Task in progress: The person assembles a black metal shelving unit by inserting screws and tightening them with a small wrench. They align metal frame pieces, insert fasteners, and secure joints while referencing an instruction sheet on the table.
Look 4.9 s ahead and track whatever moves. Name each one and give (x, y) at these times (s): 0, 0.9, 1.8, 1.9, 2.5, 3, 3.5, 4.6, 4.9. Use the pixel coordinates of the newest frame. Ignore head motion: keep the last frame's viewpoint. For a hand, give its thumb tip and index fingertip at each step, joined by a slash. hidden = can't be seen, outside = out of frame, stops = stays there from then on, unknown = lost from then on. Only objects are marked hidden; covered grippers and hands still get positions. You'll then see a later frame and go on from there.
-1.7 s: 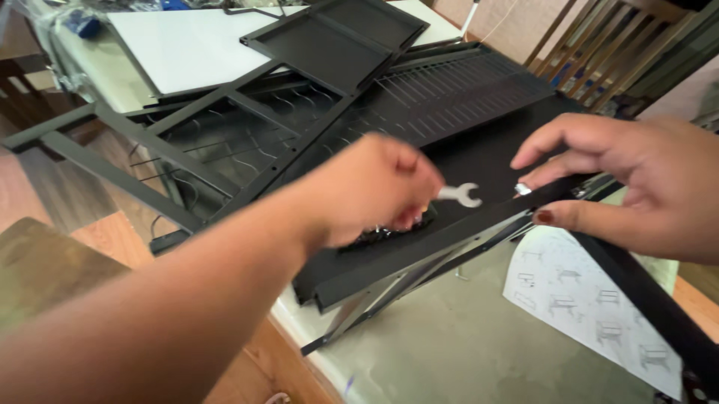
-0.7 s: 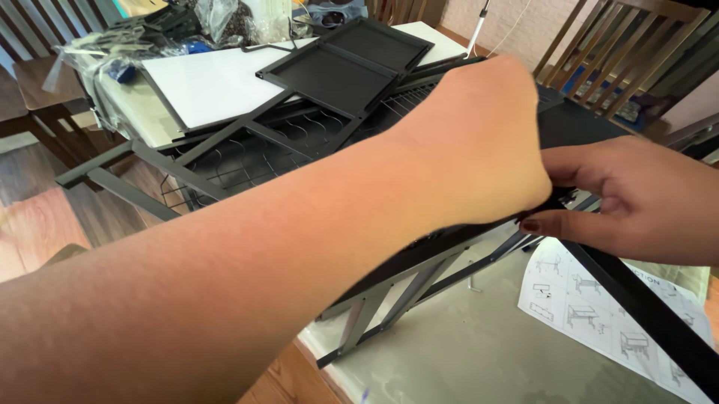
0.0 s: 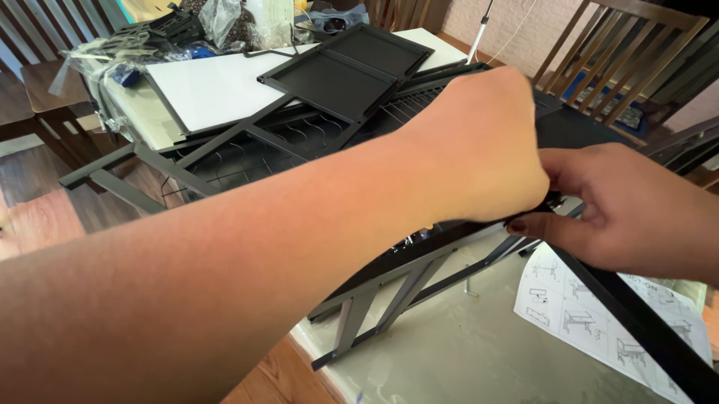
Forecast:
small silver wrench: hidden (498, 209) hidden hidden (485, 209) (480, 224) (478, 211) hidden hidden
black metal frame with crossbar: (508, 240) (505, 248) (505, 252) (506, 256) (500, 244) (504, 244) (508, 244) (501, 243) (550, 243)
left hand: (520, 178)/(497, 138) (494, 209)/(500, 226) (496, 216)/(466, 196) (492, 220)/(469, 201) (483, 211)/(477, 230) (460, 240)/(470, 258) (442, 219)/(447, 229) (464, 207)/(449, 197) (492, 218)/(492, 187)
right hand: (512, 226)/(508, 202) (530, 237)/(532, 208) (528, 226)/(525, 203) (527, 225)/(528, 207) (525, 225)/(525, 209) (524, 229)/(537, 213) (538, 235)/(530, 204) (516, 229)/(496, 178) (532, 225)/(518, 176)

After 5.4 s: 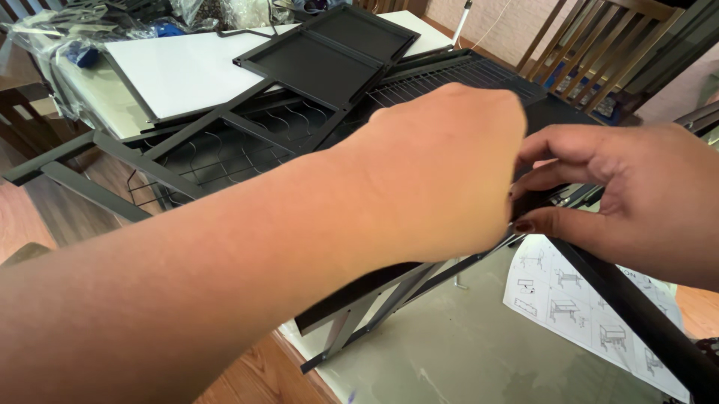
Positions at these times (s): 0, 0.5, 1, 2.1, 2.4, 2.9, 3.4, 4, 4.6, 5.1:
left hand: (487, 218)/(476, 178) (510, 190)/(502, 142) (521, 198)/(524, 140) (498, 194)/(467, 201) (484, 198)/(461, 206) (483, 209)/(470, 165) (485, 215)/(478, 166) (481, 223)/(456, 240) (482, 248)/(491, 263) (479, 239)/(486, 248)
right hand: (509, 222)/(504, 170) (526, 228)/(515, 174) (517, 226)/(518, 177) (514, 232)/(560, 202) (511, 234)/(486, 173) (525, 233)/(503, 206) (526, 233)/(500, 204) (526, 242)/(501, 211) (531, 239)/(503, 213) (522, 240)/(487, 206)

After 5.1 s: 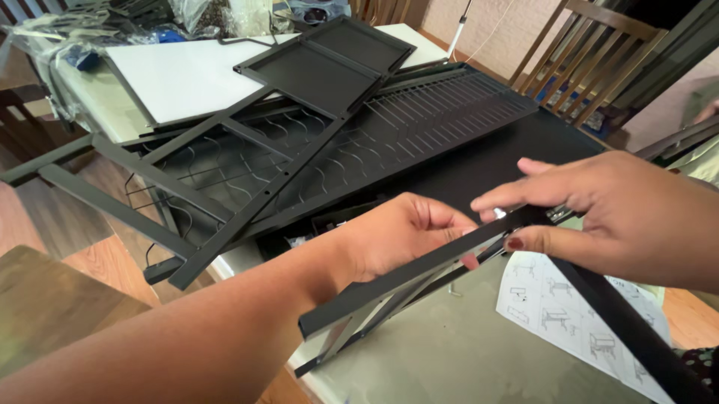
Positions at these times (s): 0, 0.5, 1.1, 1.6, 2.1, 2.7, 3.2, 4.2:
black metal frame with crossbar: (492, 247) (497, 246) (498, 249) (499, 249) (499, 249) (492, 249) (497, 250) (506, 252)
left hand: (471, 245)/(478, 254) (434, 212)/(431, 232) (493, 202)/(462, 176) (516, 186)/(513, 143) (508, 180)/(499, 150) (500, 201)/(472, 204) (514, 198)/(479, 183) (471, 237)/(463, 192)
right hand: (512, 246)/(478, 213) (528, 238)/(502, 209) (520, 242)/(491, 181) (517, 237)/(491, 179) (517, 241)/(494, 207) (506, 238)/(475, 210) (509, 241)/(493, 223) (522, 245)/(494, 215)

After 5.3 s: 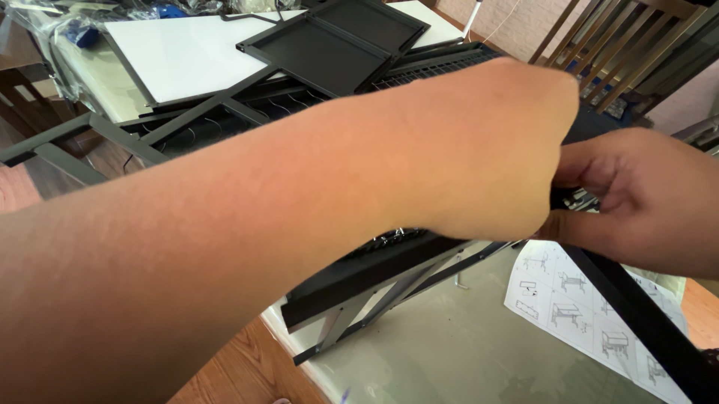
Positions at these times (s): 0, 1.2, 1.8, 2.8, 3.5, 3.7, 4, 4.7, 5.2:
left hand: (526, 215)/(513, 145) (501, 208)/(498, 222) (463, 221)/(441, 225) (517, 181)/(508, 165) (533, 199)/(526, 153) (505, 202)/(497, 170) (488, 208)/(489, 206) (509, 211)/(482, 219) (479, 205)/(457, 188)
right hand: (527, 230)/(506, 202) (536, 228)/(497, 166) (539, 234)/(505, 191) (532, 232)/(516, 202) (533, 232)/(511, 203) (532, 233)/(506, 205) (533, 230)/(506, 201) (505, 248)/(524, 229) (515, 238)/(525, 229)

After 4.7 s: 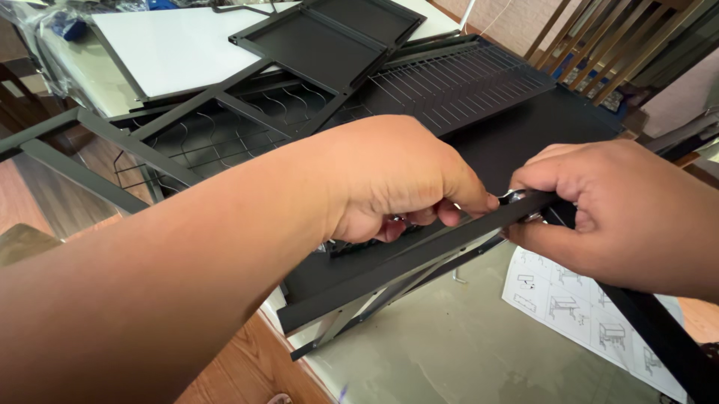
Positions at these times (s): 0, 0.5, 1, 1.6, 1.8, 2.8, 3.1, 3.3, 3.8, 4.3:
small silver wrench: (500, 200) (484, 202) (471, 203) (353, 234) (338, 232) (327, 188) (323, 170) hidden hidden hidden
black metal frame with crossbar: (494, 236) (490, 238) (489, 232) (519, 222) (524, 219) (513, 230) (504, 226) (504, 226) (507, 210) (520, 210)
left hand: (502, 207)/(476, 215) (472, 201)/(450, 184) (449, 219)/(459, 226) (343, 229)/(326, 233) (335, 229)/(314, 233) (341, 240)/(339, 249) (329, 186)/(331, 157) (371, 151)/(396, 148) (554, 152)/(540, 175) (575, 166)/(538, 181)
right hand: (498, 244)/(518, 225) (509, 234)/(518, 225) (491, 249)/(495, 217) (555, 214)/(518, 177) (572, 196)/(538, 155) (570, 193)/(518, 151) (595, 156)/(544, 108) (575, 173)/(542, 127) (562, 181)/(562, 147) (575, 192)/(600, 167)

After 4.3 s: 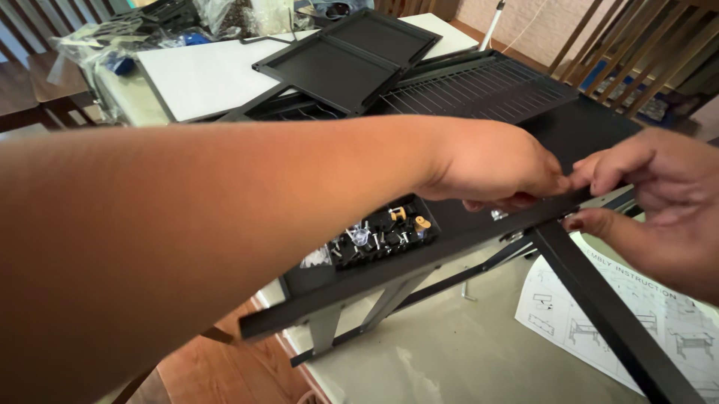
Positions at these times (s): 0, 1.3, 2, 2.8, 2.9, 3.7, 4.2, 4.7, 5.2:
black metal frame with crossbar: (508, 236) (523, 246) (520, 241) (505, 238) (506, 238) (506, 239) (506, 240) (512, 239) (515, 238)
left hand: (567, 189)/(528, 205) (596, 179)/(539, 214) (585, 179)/(530, 225) (569, 191)/(551, 225) (559, 191)/(533, 223) (558, 161)/(491, 224) (546, 192)/(520, 206) (565, 166)/(517, 215) (575, 173)/(558, 207)
right hand: (574, 215)/(596, 189) (599, 229)/(611, 182) (596, 233)/(621, 156) (570, 232)/(582, 165) (572, 235)/(582, 168) (579, 232)/(595, 159) (585, 231)/(602, 162) (584, 232)/(589, 180) (587, 231)/(582, 180)

